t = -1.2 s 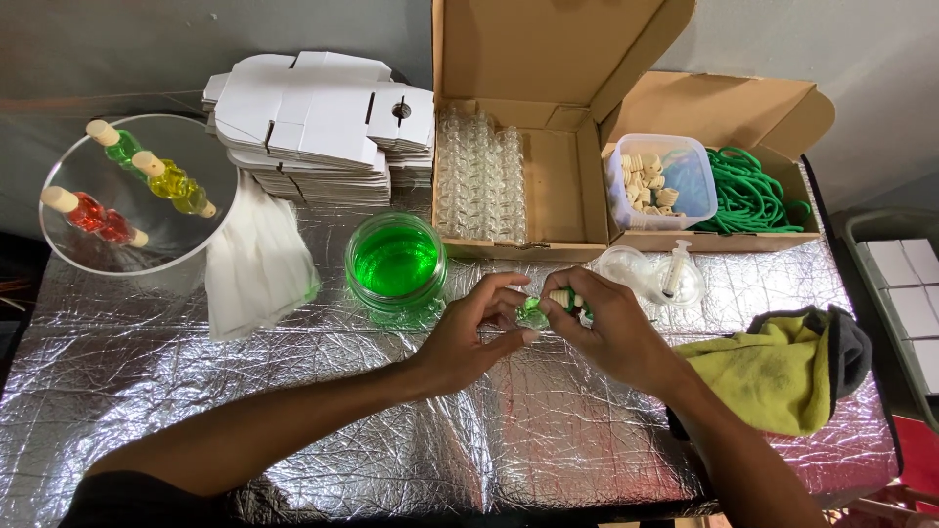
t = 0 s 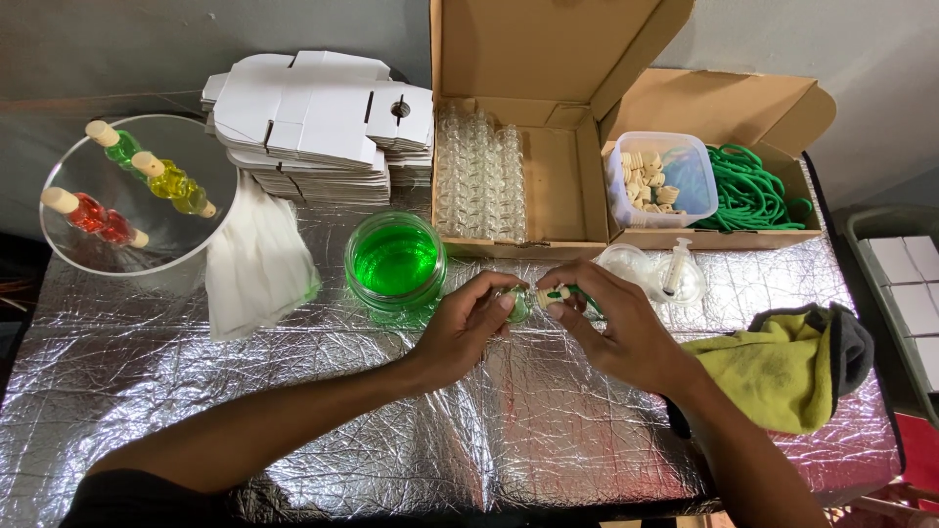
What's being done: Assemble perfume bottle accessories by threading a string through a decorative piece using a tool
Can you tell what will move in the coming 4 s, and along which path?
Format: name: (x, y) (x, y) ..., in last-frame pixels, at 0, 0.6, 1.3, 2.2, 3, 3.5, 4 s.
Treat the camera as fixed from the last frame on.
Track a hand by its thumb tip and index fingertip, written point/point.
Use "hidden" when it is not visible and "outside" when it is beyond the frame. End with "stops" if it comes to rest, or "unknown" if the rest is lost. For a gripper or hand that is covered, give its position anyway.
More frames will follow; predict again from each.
small glass bottle of green liquid: (515, 305) (520, 301) (534, 314) (532, 304) (526, 301) (531, 310) (528, 302)
left hand: (505, 300)/(522, 287) (520, 317)/(529, 290) stops
right hand: (555, 302)/(538, 283) (562, 291)/(549, 275) (553, 289)/(555, 296) (568, 283)/(553, 276) (564, 291)/(555, 284) (563, 287)/(585, 325) (556, 309)/(554, 286)

